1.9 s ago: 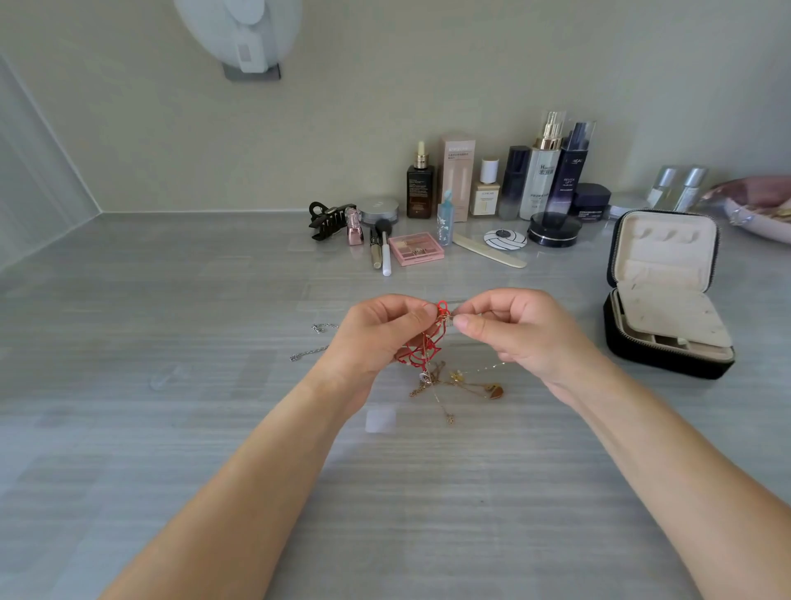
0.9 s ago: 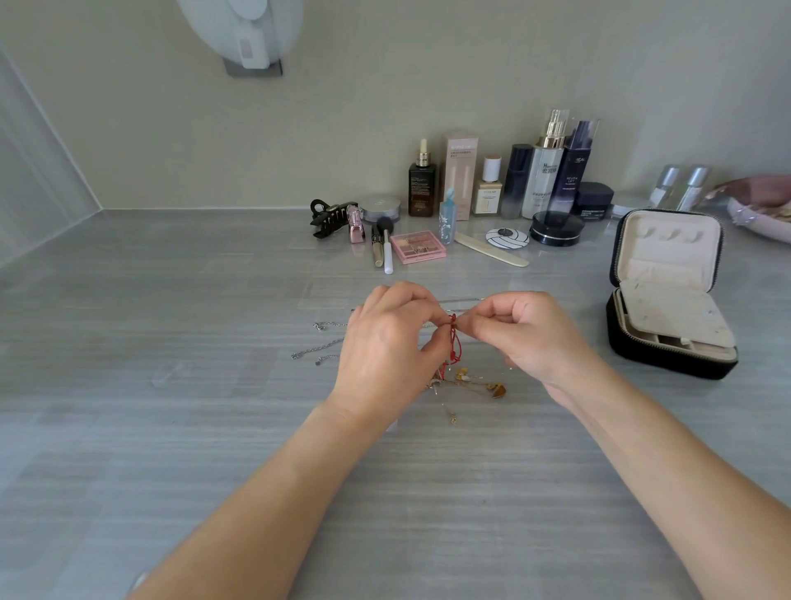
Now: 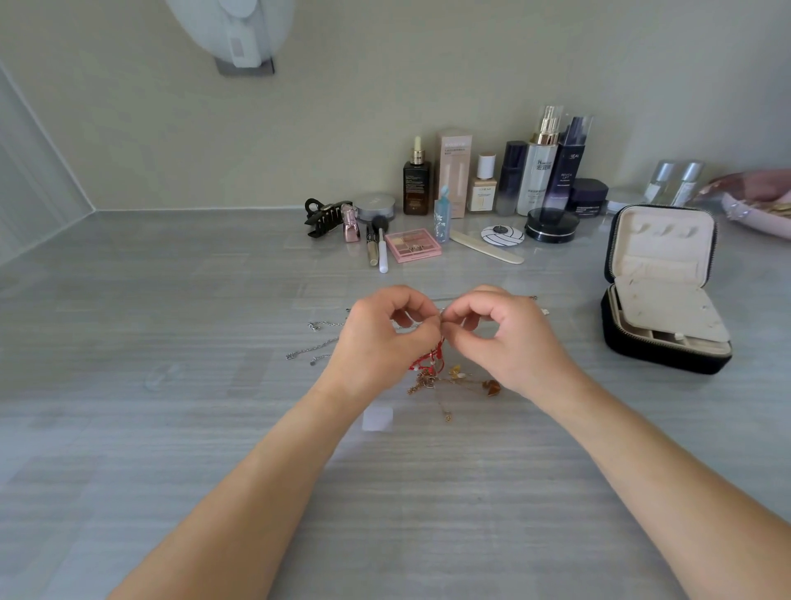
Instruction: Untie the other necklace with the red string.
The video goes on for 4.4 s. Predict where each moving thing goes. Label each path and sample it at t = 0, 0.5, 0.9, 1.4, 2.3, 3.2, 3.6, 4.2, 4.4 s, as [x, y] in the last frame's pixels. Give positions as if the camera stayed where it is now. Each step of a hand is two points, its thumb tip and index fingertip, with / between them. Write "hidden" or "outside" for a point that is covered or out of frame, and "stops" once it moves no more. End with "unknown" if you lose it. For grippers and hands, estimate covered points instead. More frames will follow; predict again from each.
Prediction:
red string necklace: [430, 356] [430, 349] [434, 350] [439, 354] [427, 345] [415, 328] [407, 319] [415, 320] [417, 317]
thin gold necklace with small pendant: [449, 372] [448, 373] [448, 372] [448, 374] [443, 373] [451, 362] [452, 347] [439, 336] [458, 316]
left hand: [437, 319]/[441, 319] [423, 318]/[427, 330] [413, 292]/[398, 322] [447, 315]/[447, 315] [434, 313]/[439, 323] [420, 306]/[424, 315] [416, 293]/[418, 299] [422, 294]/[427, 303] [420, 295]/[430, 307]
right hand: [439, 330]/[439, 328] [445, 330]/[447, 332] [448, 327]/[448, 331] [450, 316]/[445, 326] [443, 316]/[435, 317] [502, 287]/[503, 291] [482, 280]/[513, 300] [444, 320]/[443, 321] [461, 298]/[461, 311]

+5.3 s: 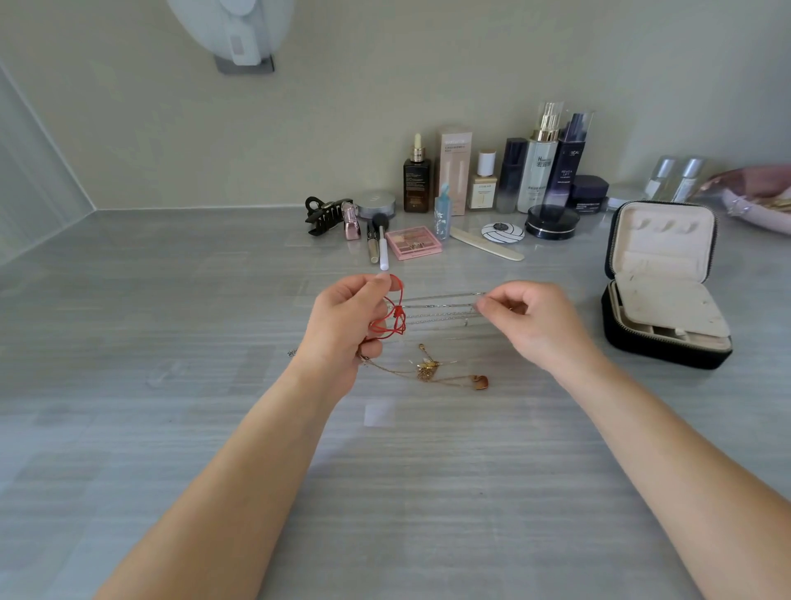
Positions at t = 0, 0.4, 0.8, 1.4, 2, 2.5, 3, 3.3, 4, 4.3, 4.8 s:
red string necklace: [391, 314] [384, 305] [398, 308] [392, 315] [306, 363] [357, 359] stops
thin gold necklace with small pendant: [451, 325] [452, 331] [426, 345] [496, 325] [499, 319] [482, 333] [451, 314] [457, 305] [471, 310] [462, 314] [470, 272]
rose-gold necklace with dark pendant: [429, 374] [425, 373] [424, 373] [424, 375] [414, 372] stops
left hand: [387, 279]/[401, 290] [372, 261]/[382, 271] [385, 263]/[396, 277] [379, 280]/[391, 290] [408, 310]/[407, 305] [477, 345]/[482, 354] [445, 307]/[455, 320] [418, 287]/[431, 287] [456, 309]/[460, 312] [446, 305]/[470, 291] [421, 266]/[423, 293]
right hand: [475, 299]/[475, 309] [476, 303]/[476, 295] [418, 335]/[417, 331] [482, 275]/[481, 280] [486, 281]/[481, 291] [456, 299]/[451, 299] [448, 308]/[448, 310] [461, 297]/[461, 297] [474, 298]/[474, 290] [465, 299]/[460, 288] [517, 263]/[514, 252]

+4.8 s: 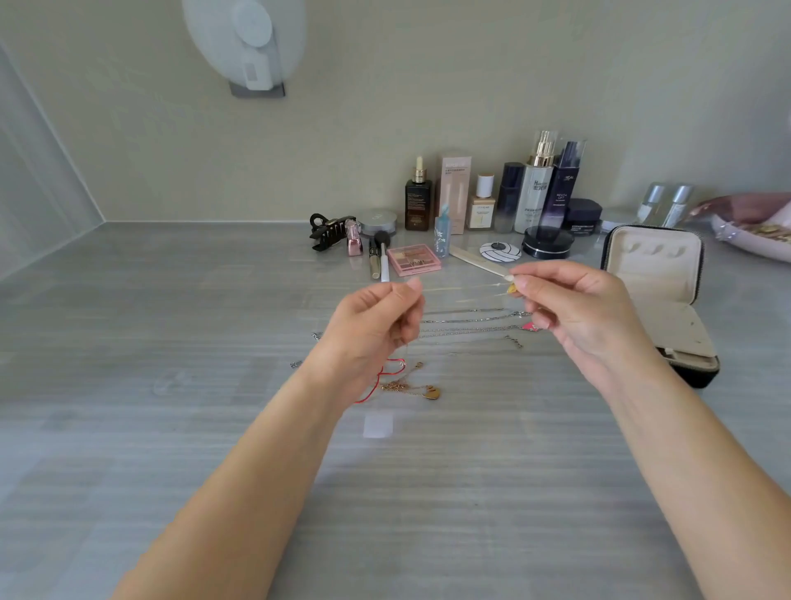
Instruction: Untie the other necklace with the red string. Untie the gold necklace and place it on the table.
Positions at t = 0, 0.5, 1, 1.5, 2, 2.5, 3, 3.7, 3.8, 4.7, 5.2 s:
red string necklace: [382, 375] [382, 375] [382, 375] [382, 375] [382, 375] [382, 375] [379, 398] [360, 412] stops
thin gold necklace with small pendant: [467, 289] [465, 283] [443, 301] [417, 303] [412, 302] stops
rose-gold necklace with dark pendant: [407, 387] [407, 387] [407, 387] [407, 387] [407, 387] [399, 384] [422, 381] [467, 345] [463, 343] [450, 350] [444, 322]
left hand: [421, 283]/[422, 309] [377, 274]/[379, 289] [364, 286]/[361, 292] [351, 300]/[345, 307] [331, 300]/[334, 300] [387, 358]/[379, 354] [370, 397]/[371, 407] [464, 357]/[468, 360] [455, 344]/[460, 353] [443, 353]/[443, 353] [431, 324]/[422, 337]
right hand: [513, 282]/[509, 272] [549, 276]/[549, 266] [524, 290]/[519, 285] [495, 282]/[487, 278] [493, 289]/[486, 288] [405, 394]/[416, 389] [458, 355]/[463, 366] [474, 315]/[472, 318] [468, 328]/[463, 317] [465, 319]/[469, 330] [477, 301]/[479, 318]

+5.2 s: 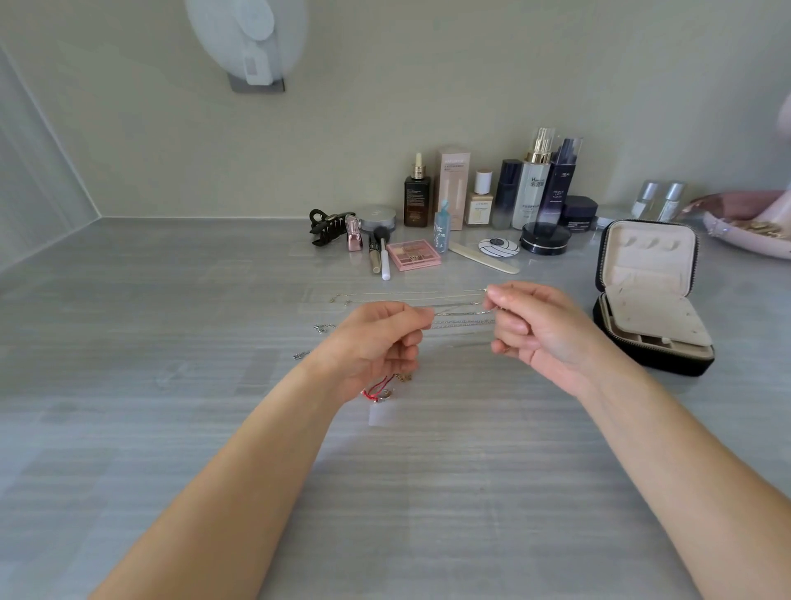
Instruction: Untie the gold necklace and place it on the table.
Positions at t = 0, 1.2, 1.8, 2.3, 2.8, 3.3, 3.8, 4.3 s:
red string necklace: [378, 390] [409, 387] [412, 390] [408, 379] [411, 380] [416, 386] [417, 379] [426, 384]
rose-gold necklace with dark pendant: [447, 312] [470, 383] [489, 373] [484, 389] stops
left hand: [435, 314]/[426, 327] [460, 324]/[452, 333] [447, 355]/[453, 350] [437, 326]/[449, 326] [445, 329]/[445, 320] [429, 350]/[440, 332] [435, 324]/[444, 317] [451, 349]/[460, 344]
right hand: [481, 291]/[483, 306] [453, 368]/[448, 360] [495, 298]/[507, 309] [477, 351]/[466, 370] [452, 343]/[436, 346] [456, 332]/[462, 337] stops

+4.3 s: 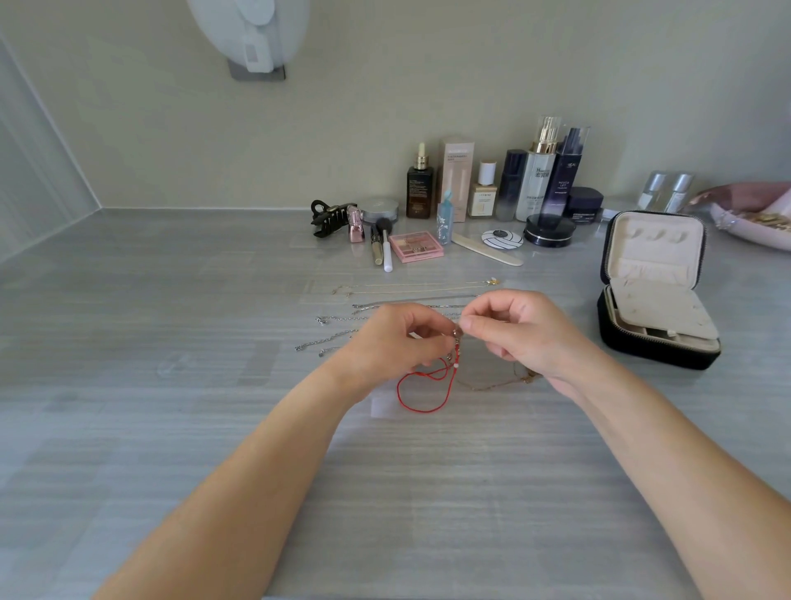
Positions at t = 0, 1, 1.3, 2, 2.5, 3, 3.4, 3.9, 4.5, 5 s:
red string necklace: [429, 376] [431, 375] [432, 375] [433, 362] [430, 362] [421, 365] [383, 379] stops
rose-gold necklace with dark pendant: [483, 382] [482, 381] [483, 380] [489, 370] [485, 364] [491, 360] [489, 361] [480, 362] [475, 355] [470, 333]
left hand: [454, 341]/[463, 336] [450, 336]/[450, 335] [450, 336]/[450, 334] [440, 305]/[440, 312] [421, 302]/[422, 311] [409, 323]/[400, 333] [443, 313]/[446, 316] [451, 306]/[450, 322] [475, 344]/[479, 342] [490, 327]/[489, 336]
right hand: [457, 321]/[460, 327] [462, 334]/[460, 343] [457, 329]/[458, 340] [458, 326]/[456, 329] [468, 331]/[474, 338] [501, 281]/[485, 282] [474, 297]/[474, 299] [498, 333]/[507, 333] [478, 339]/[487, 328] [478, 306]/[476, 309]

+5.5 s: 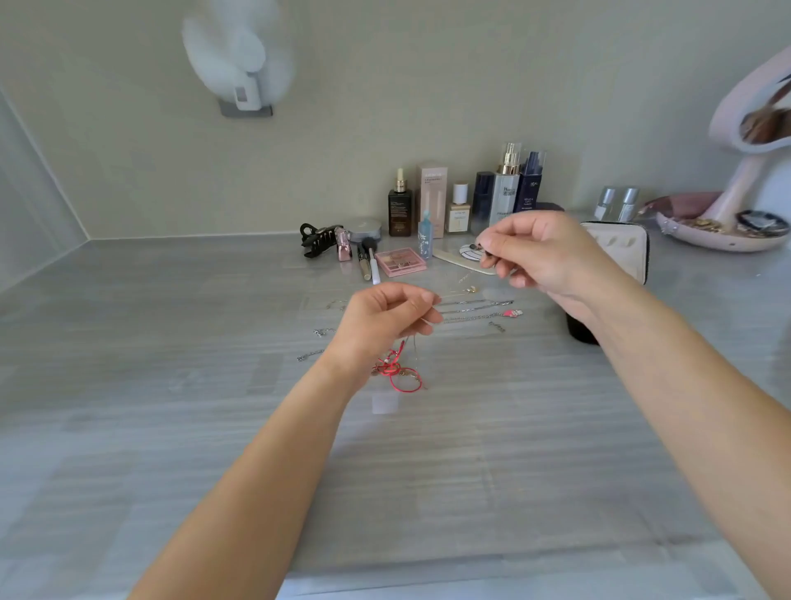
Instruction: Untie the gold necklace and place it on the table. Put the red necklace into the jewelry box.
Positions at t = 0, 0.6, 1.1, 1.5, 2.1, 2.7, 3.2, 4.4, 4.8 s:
red string necklace: [397, 370] [397, 370] [397, 370] [397, 370] [397, 370] [397, 370] [384, 368] [375, 368] [379, 349]
rose-gold necklace with dark pendant: [449, 280] [457, 238] [453, 287] [441, 313] [482, 367] [442, 381] stops
left hand: [428, 295]/[437, 302] [402, 289]/[410, 292] [364, 288]/[365, 295] [358, 307]/[355, 316] [409, 393]/[399, 399] [376, 378]/[368, 379] [377, 370]/[375, 367] [383, 340]/[382, 335] [380, 285]/[394, 298]
right hand: [479, 241]/[476, 245] [530, 176]/[524, 179] [544, 252]/[542, 253] [521, 291]/[519, 294] [544, 335]/[548, 340] [490, 340]/[497, 330] [389, 359]/[399, 354] [391, 341]/[378, 341] [407, 304]/[400, 300]

